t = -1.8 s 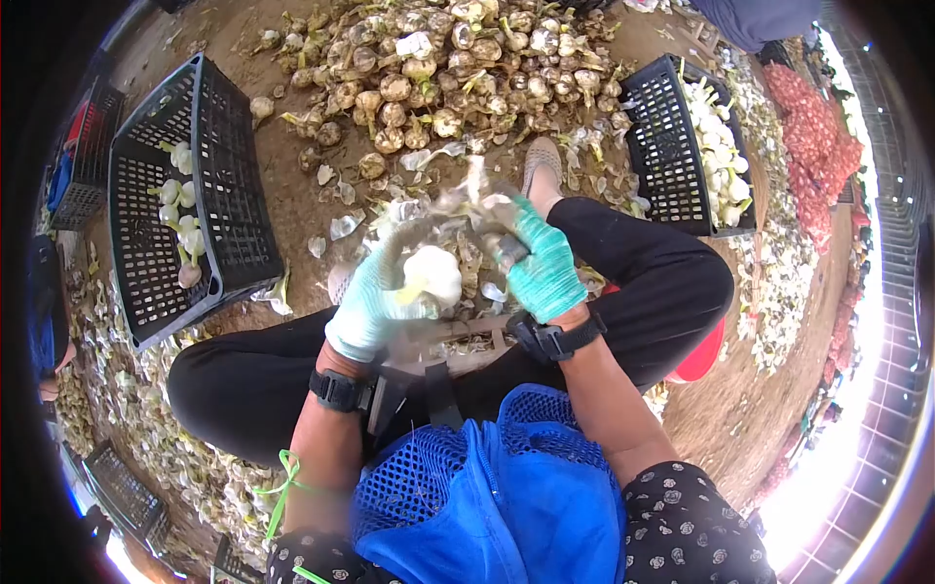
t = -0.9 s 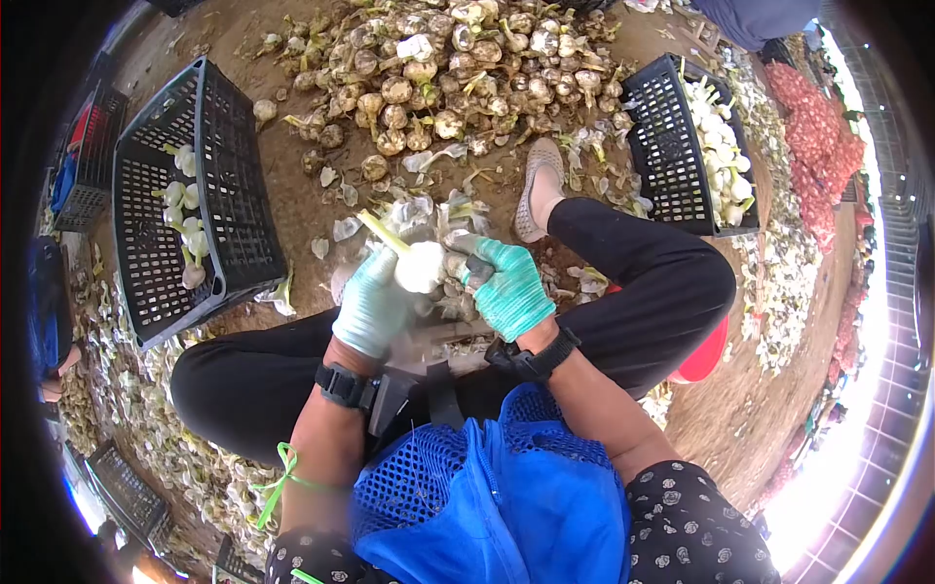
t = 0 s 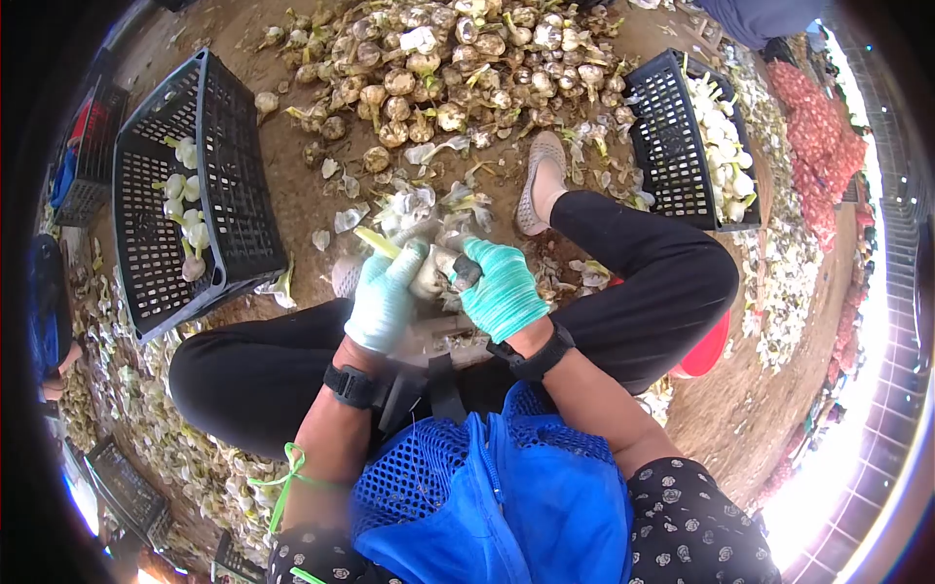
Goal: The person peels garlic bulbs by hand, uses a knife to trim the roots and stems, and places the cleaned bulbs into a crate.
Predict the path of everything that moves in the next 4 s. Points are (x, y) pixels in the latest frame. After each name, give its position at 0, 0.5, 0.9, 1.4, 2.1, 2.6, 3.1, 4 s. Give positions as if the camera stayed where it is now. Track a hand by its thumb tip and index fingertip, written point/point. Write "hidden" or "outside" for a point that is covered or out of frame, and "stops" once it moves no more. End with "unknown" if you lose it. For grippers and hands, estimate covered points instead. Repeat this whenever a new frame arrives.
small knife: (449, 258) (486, 237) (447, 278) (459, 263) (455, 269) (456, 274) (462, 258) (485, 225)
left hand: (416, 243)/(431, 228) (407, 245)/(429, 229) (408, 240)/(433, 234) (396, 230)/(428, 233) (411, 239)/(442, 236) (406, 237)/(436, 230) (406, 232)/(433, 227) (401, 225)/(423, 220)
right hand: (448, 273)/(448, 244) (489, 249)/(479, 227) (436, 274)/(436, 251) (458, 274)/(454, 255) (451, 273)/(454, 270) (451, 276)/(458, 272) (453, 260)/(464, 258) (477, 226)/(481, 193)

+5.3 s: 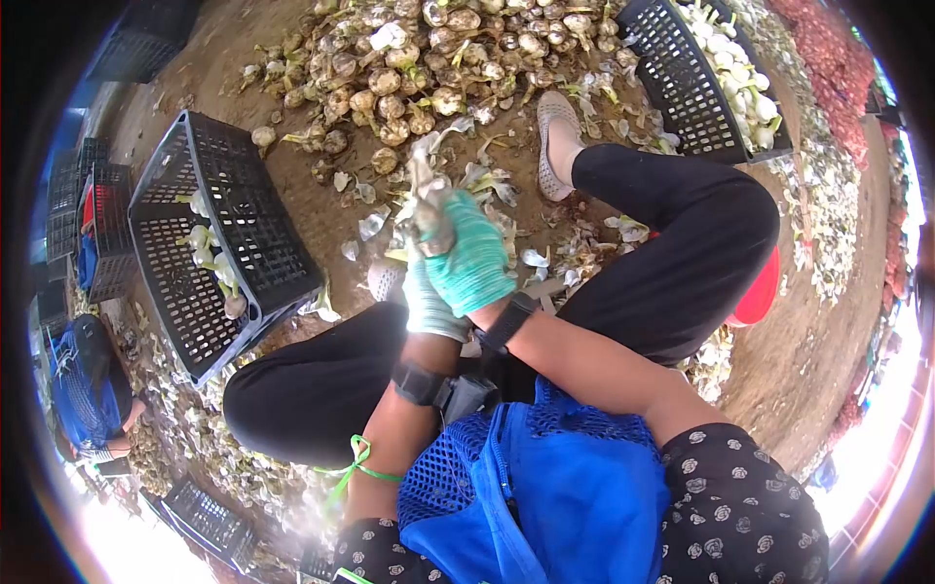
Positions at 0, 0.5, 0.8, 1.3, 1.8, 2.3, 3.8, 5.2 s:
white garlic bulb with thick stem: hidden (464, 282) (443, 262) (412, 273) (410, 248) hidden hidden hidden
garlic bulb with thin stem: (384, 161) (384, 161) (384, 161) (384, 161) (384, 161) (384, 161) (454, 270) (436, 254)
small knife: (430, 209) (472, 186) (476, 172) (497, 179) (452, 143) (474, 175) (481, 237) (480, 240)
left hand: (412, 223)/(444, 216) (421, 245)/(453, 244) (412, 234)/(447, 222) (421, 245)/(418, 224) (352, 231)/(392, 212) (352, 160)/(345, 160) (469, 285)/(455, 230) (427, 245)/(434, 215)
right hand: (433, 214)/(432, 211) (458, 173)/(465, 195) (476, 182)/(466, 187) (489, 173)/(489, 188) (454, 161)/(449, 147) (468, 173)/(462, 166) (464, 240)/(481, 238) (485, 237)/(477, 221)

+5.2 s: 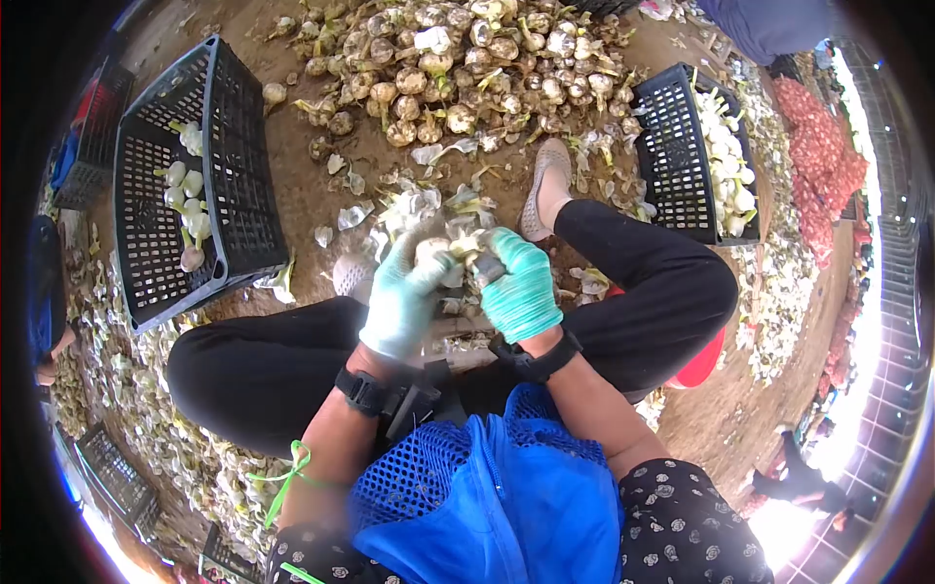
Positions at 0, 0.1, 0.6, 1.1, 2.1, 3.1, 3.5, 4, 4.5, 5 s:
garlic bulb with thin stem: (440, 261) (440, 258) (442, 265) (453, 270) (454, 262) (459, 272) (459, 243) (432, 261) (433, 262) (437, 268)
small knife: (478, 260) (487, 258) (533, 231) (483, 264) (496, 254) (505, 241) (480, 265) (488, 258) (475, 263) (476, 261)
left hand: (437, 250)/(443, 224) (416, 235)/(437, 222) (433, 279)/(441, 226) (447, 277)/(451, 242) (438, 282)/(443, 235) (466, 291)/(459, 232) (430, 261)/(433, 230) (407, 239)/(432, 233) (422, 245)/(431, 229) (429, 254)/(436, 238)
right hand: (483, 258)/(479, 241) (478, 255)/(477, 238) (524, 227)/(520, 225) (471, 260)/(477, 237) (498, 254)/(494, 240) (498, 241)/(504, 220) (473, 263)/(472, 248) (481, 255)/(481, 242) (463, 256)/(473, 228) (463, 262)/(464, 243)

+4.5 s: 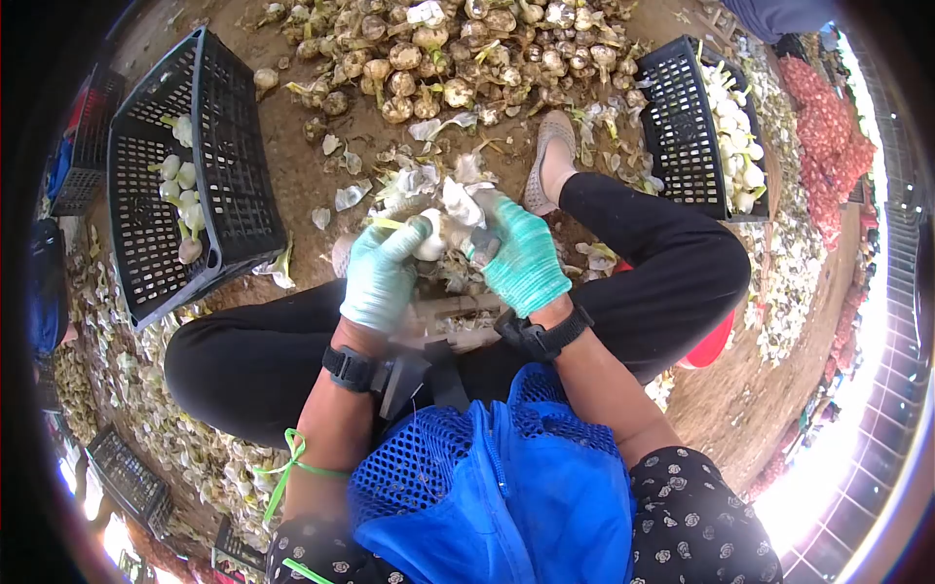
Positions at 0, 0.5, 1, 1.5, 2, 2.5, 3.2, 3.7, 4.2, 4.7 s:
garlic bulb with thin stem: (428, 238) (433, 245) (439, 253) (434, 239) (444, 254) (448, 246) (448, 246) (448, 252) (458, 257) (467, 261)
small knife: (473, 238) (475, 236) (474, 238) (502, 221) (472, 241) (506, 229) (497, 235) (485, 238) (468, 204) (476, 205)
left hand: (417, 220)/(427, 203) (424, 230)/(432, 213) (437, 232)/(445, 216) (420, 229)/(430, 203) (443, 246)/(443, 215) (440, 247)/(442, 210) (441, 257)/(441, 215) (433, 253)/(438, 219) (443, 251)/(448, 228) (450, 254)/(463, 228)
right hand: (461, 231)/(470, 201) (461, 237)/(462, 218) (466, 245)/(468, 227) (493, 226)/(493, 210) (477, 243)/(473, 227) (489, 234)/(487, 218) (485, 230)/(487, 222) (477, 238)/(481, 222) (457, 203)/(459, 214) (483, 191)/(463, 207)

